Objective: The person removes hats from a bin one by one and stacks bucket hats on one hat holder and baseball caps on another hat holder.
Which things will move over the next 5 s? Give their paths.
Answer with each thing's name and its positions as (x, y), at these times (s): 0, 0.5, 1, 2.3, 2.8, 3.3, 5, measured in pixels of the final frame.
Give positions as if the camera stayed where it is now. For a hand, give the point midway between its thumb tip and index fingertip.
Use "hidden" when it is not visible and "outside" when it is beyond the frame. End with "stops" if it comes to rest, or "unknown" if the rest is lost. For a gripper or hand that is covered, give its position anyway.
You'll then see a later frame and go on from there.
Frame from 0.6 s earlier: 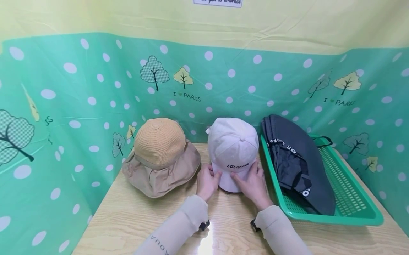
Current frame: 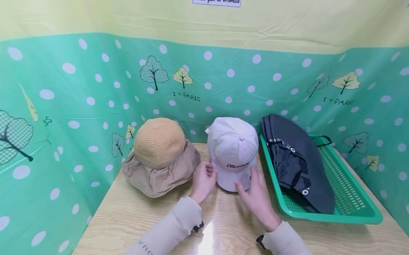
left hand: (212, 170) (217, 171) (237, 174) (277, 191) stops
right hand: (243, 176) (248, 182) (276, 173) (323, 151) unknown

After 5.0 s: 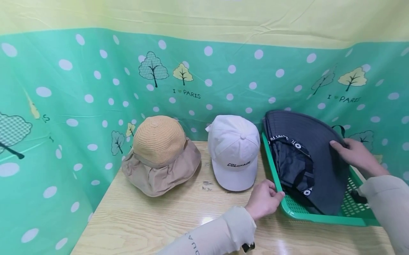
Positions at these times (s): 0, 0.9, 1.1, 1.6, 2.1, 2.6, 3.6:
dark gray bucket hat with lettered band: (308, 161) (314, 160) (317, 157) (301, 158) (283, 148) (283, 151) (288, 163)
left hand: (279, 194) (279, 193) (279, 193) (286, 180) (280, 165) (276, 162) (277, 173)
right hand: (336, 147) (341, 141) (344, 138) (316, 152) (296, 173) (292, 181) (303, 168)

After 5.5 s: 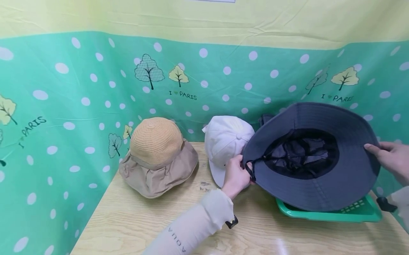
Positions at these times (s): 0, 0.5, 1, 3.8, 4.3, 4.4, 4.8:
dark gray bucket hat with lettered band: (309, 156) (307, 155) (309, 152) (333, 155) (326, 160) (324, 161) (318, 167)
left hand: (250, 165) (245, 172) (247, 172) (270, 154) (262, 154) (261, 154) (257, 155)

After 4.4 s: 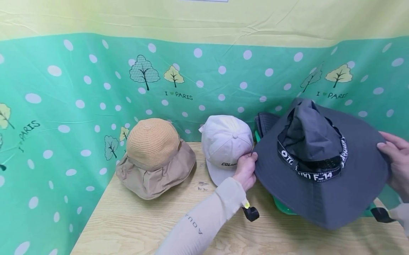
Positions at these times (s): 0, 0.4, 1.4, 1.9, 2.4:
dark gray bucket hat with lettered band: (320, 159) (314, 165) (316, 166) (304, 162) (293, 157)
left hand: (258, 153) (253, 153) (258, 155) (248, 149) (240, 143)

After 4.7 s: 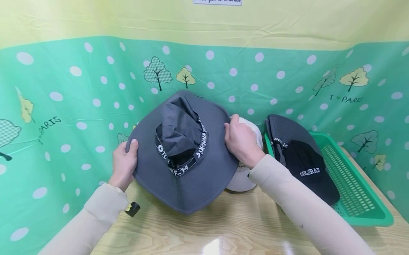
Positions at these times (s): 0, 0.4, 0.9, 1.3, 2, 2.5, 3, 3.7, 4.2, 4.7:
dark gray bucket hat with lettered band: (182, 149) (168, 146) (162, 144) (162, 144) (163, 152) (165, 158) (166, 160) stops
left hand: (133, 144) (123, 144) (120, 145) (120, 147) (126, 156) (126, 160) (128, 159) (127, 158) (128, 159) (140, 165)
right hand: (228, 125) (211, 124) (200, 132) (198, 140) (199, 153) (201, 159) (202, 158) (203, 163) (201, 181) (219, 188)

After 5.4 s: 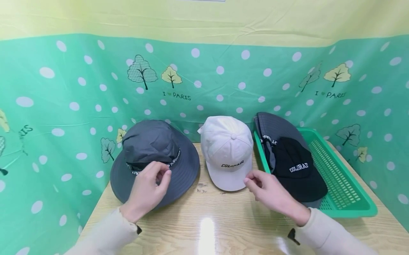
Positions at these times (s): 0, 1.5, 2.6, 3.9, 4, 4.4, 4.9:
black Colorado baseball cap: (298, 169) (298, 169) (298, 169) (317, 164) (319, 163) (317, 158) (309, 163)
left hand: (165, 174) (269, 193) (274, 194) (272, 191) (271, 189) (280, 181) (282, 182)
right hand: (243, 183) (302, 149) (303, 156) (327, 142) (329, 142) (333, 138) (325, 146)

